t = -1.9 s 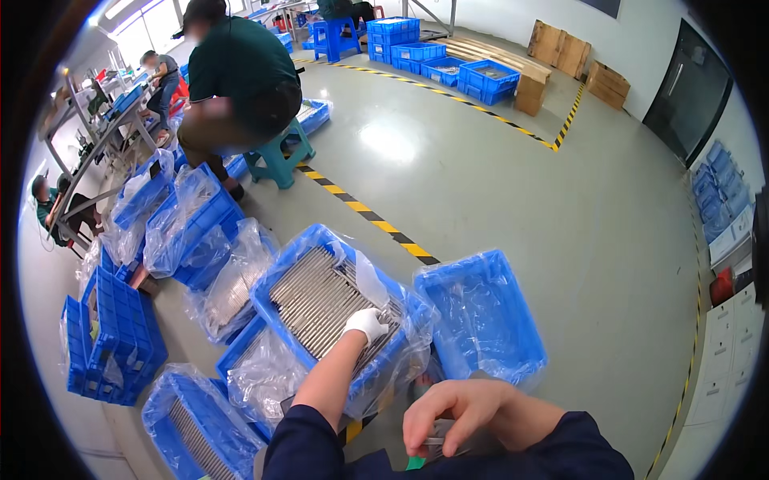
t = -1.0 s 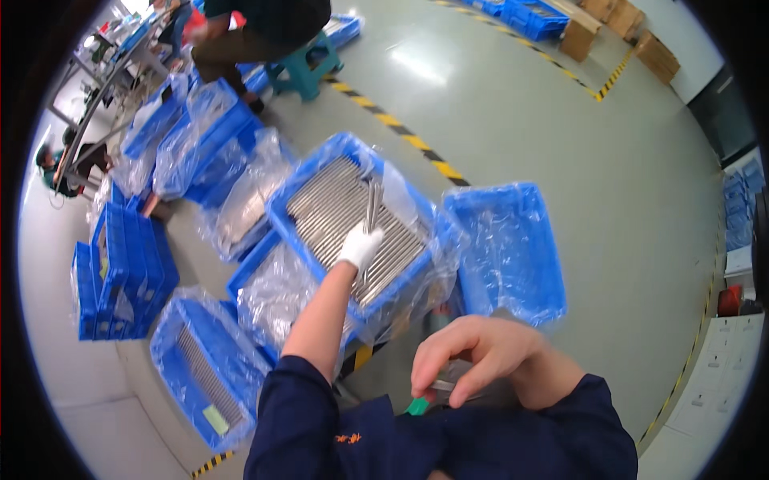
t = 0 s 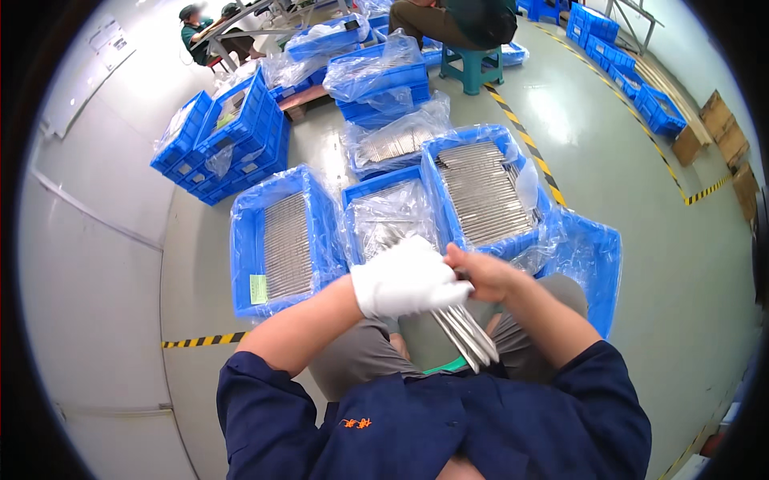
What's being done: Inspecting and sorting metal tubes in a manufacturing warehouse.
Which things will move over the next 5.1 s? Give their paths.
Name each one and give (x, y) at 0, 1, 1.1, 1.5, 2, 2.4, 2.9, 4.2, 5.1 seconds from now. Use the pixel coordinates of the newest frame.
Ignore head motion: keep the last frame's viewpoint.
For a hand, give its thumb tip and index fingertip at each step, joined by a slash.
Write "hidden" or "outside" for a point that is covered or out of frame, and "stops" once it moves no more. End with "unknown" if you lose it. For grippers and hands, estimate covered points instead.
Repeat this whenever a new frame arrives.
bundle of metal tubes: (442, 305) (455, 249) (454, 225) (449, 232) (416, 224) (413, 225) (412, 228) (439, 251) (417, 226)
left hand: (444, 292)/(459, 291) (432, 285)/(459, 281) (403, 250)/(431, 249) (448, 263)/(463, 280) (418, 245)/(421, 255) (417, 251)/(422, 262) (413, 255)/(423, 261) (443, 282)/(451, 279) (419, 247)/(428, 259)
right hand: (446, 244)/(427, 266) (453, 193)/(451, 206) (454, 172)/(453, 179) (437, 202)/(438, 206) (461, 212)/(448, 205) (457, 207)/(445, 204) (451, 216)/(441, 216) (429, 227)/(428, 233) (463, 198)/(458, 193)

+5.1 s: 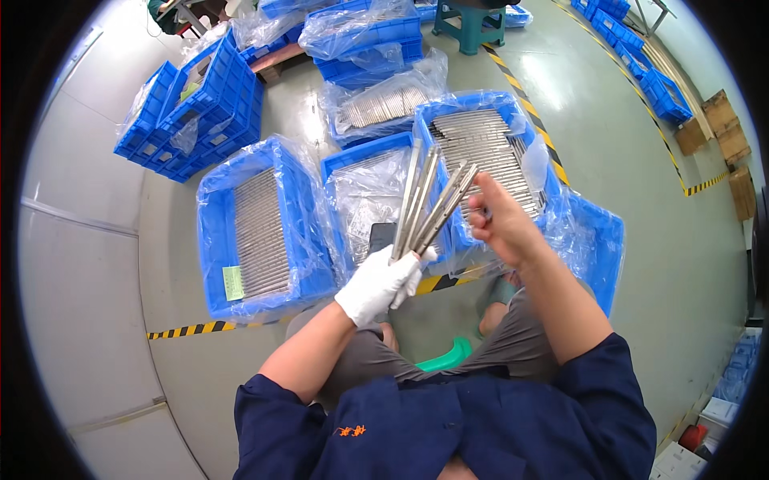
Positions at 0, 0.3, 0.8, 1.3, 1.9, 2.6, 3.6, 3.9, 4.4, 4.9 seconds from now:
bundle of metal tubes: (418, 222) (397, 218) (398, 225) (394, 232) (410, 237) (410, 242) (432, 270) (432, 270) (445, 295) (449, 313)
small metal ring gauge: (487, 214) (485, 201) (480, 176) (493, 192) (489, 217) (484, 203) (499, 200) (497, 203) (493, 192) (484, 226)
left hand: (421, 252)/(430, 260) (405, 249)/(411, 255) (406, 259)/(410, 275) (400, 266)/(401, 276) (404, 278)/(408, 292) (411, 272)/(419, 268) (425, 292)/(420, 307) (425, 292)/(415, 312) (435, 319)/(427, 329) (444, 333)/(438, 338)
right hand: (476, 188)/(468, 179) (471, 238)/(438, 227) (477, 185)/(466, 163) (498, 204)/(483, 174) (491, 239)/(479, 203) (484, 217)/(476, 193) (501, 215)/(486, 185) (498, 220)/(487, 192) (496, 202)/(483, 182) (488, 247)/(474, 217)

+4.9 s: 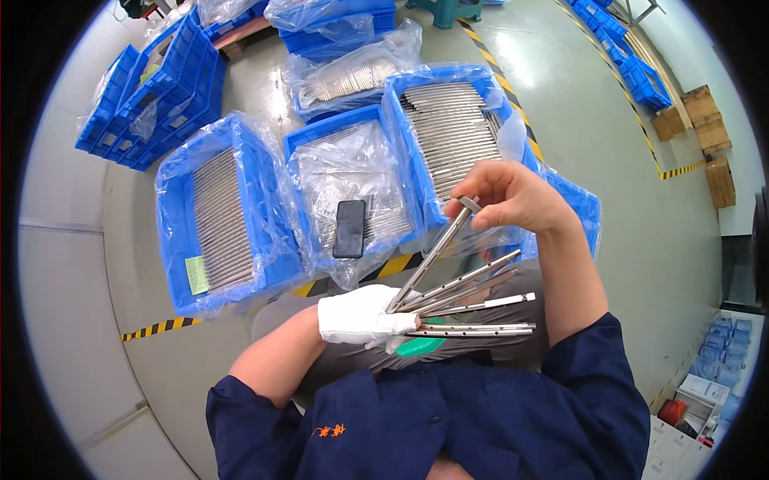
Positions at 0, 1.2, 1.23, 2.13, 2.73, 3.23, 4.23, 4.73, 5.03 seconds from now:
bundle of metal tubes: (430, 300) (428, 208) (432, 206) (374, 206) (384, 208) (372, 210) (386, 223) (400, 232) (402, 233)
small metal ring gauge: (470, 205) hidden hidden hidden (465, 152) (464, 177) (471, 186) (478, 174) (472, 180)
left hand: (427, 323)/(418, 327) (365, 213)/(397, 220) (371, 215)/(405, 226) (382, 242)/(385, 251) (393, 246)/(391, 264) (374, 249)/(375, 255) (383, 259)/(378, 265) (389, 269)/(384, 271) (391, 268)/(388, 269)
right hand: (474, 229)/(458, 196) (397, 212)/(399, 221) (399, 212)/(401, 220) (450, 174)/(433, 154) (460, 159)/(454, 135) (469, 186)/(450, 153) (474, 208)/(460, 172) (482, 189)/(465, 164) (473, 198)/(461, 172)

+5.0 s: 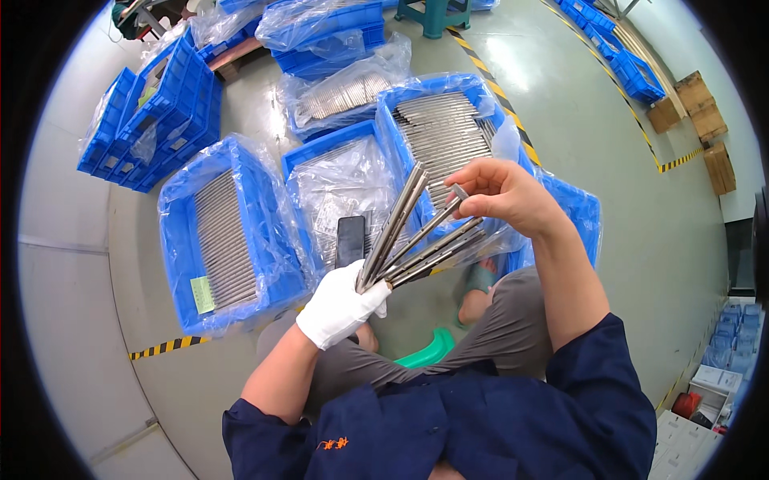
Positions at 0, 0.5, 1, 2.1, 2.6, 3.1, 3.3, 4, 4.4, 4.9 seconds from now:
bundle of metal tubes: (396, 248) (408, 267) (414, 272) (430, 273) (437, 276) (356, 245) (198, 237) (220, 190) (224, 186) hidden
small metal ring gauge: (460, 192) (452, 180) (461, 196) (455, 188) (471, 190) (510, 139) (506, 140) (486, 160) (479, 160) (466, 165)
left hand: (387, 283)/(385, 284) (393, 298)/(402, 292) (403, 301)/(398, 318) (413, 305)/(405, 318) (425, 303)/(414, 317) (368, 289)/(395, 272) (225, 245)/(230, 241) (209, 207)/(217, 196) (238, 192)/(230, 179) (249, 193)/(236, 179)
right hand: (462, 209)/(449, 185) (459, 189)/(441, 172) (468, 205)/(449, 184) (459, 196)/(441, 181) (478, 203)/(458, 180) (522, 136)/(500, 122) (515, 137)/(496, 124) (487, 153)/(478, 148) (479, 155)/(470, 148) (467, 162)/(459, 156)

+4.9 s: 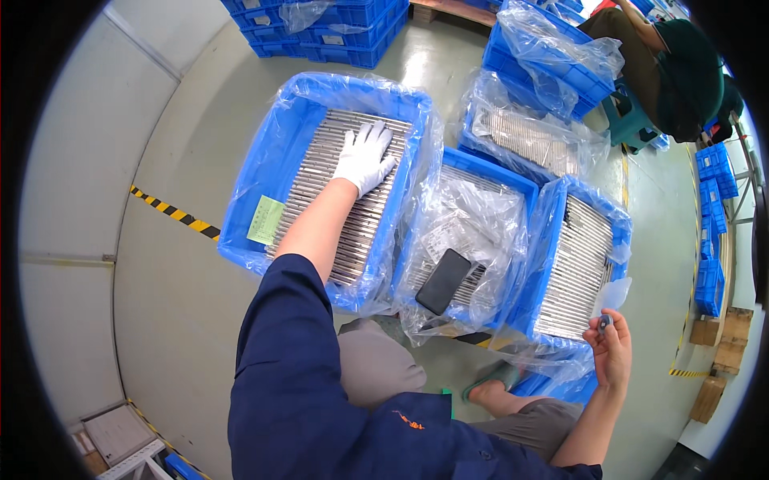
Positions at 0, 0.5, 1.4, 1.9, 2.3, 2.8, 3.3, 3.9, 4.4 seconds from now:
small metal ring gauge: (604, 323) (609, 354) (576, 449) (589, 439) (589, 442) (583, 442) (581, 443) (583, 442) (589, 442)
left hand: (392, 158)/(387, 132) (373, 179)/(370, 155) (563, 315)/(572, 304) (596, 297)/(595, 290) (577, 339)/(583, 332) (574, 348)/(573, 334) (574, 348)/(580, 332) (569, 343)/(568, 332) (569, 351)/(568, 332)
right hand: (608, 323)/(605, 310) (608, 361)/(610, 342) (569, 460)/(582, 441) (585, 449)/(593, 431) (584, 453)/(593, 432) (578, 454)/(586, 432) (577, 455)/(585, 432) (579, 454)/(587, 431) (585, 455)/(594, 433)

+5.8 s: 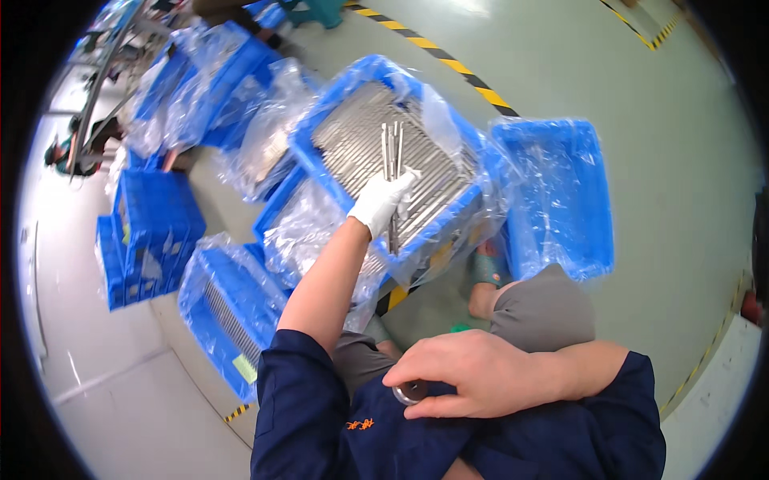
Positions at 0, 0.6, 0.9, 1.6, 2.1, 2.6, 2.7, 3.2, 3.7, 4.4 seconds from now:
small metal ring gauge: (411, 390) hidden hidden hidden hidden hidden hidden (362, 259) (351, 282) (327, 258)
bundle of metal tubes: (393, 187) (363, 391) (383, 412) (374, 406) (364, 390) (398, 386) (399, 387) (295, 323) (301, 302) (305, 306)
left hand: (413, 178)/(414, 182) (370, 395)/(393, 372) (397, 434)/(423, 397) (381, 403)/(393, 389) (358, 362)/(383, 365) (420, 403)/(426, 399) (423, 410)/(429, 406) (313, 352)/(335, 329) (315, 330)/(327, 319) (319, 334)/(331, 328)
right hand: (414, 412)/(397, 383) (361, 359)/(348, 339) (381, 399)/(369, 378) (392, 374)/(396, 382) (399, 423)/(379, 425) (377, 377)/(373, 371) (378, 375)/(382, 373) (325, 245)/(324, 236) (354, 290)/(337, 281) (328, 267)/(306, 238)

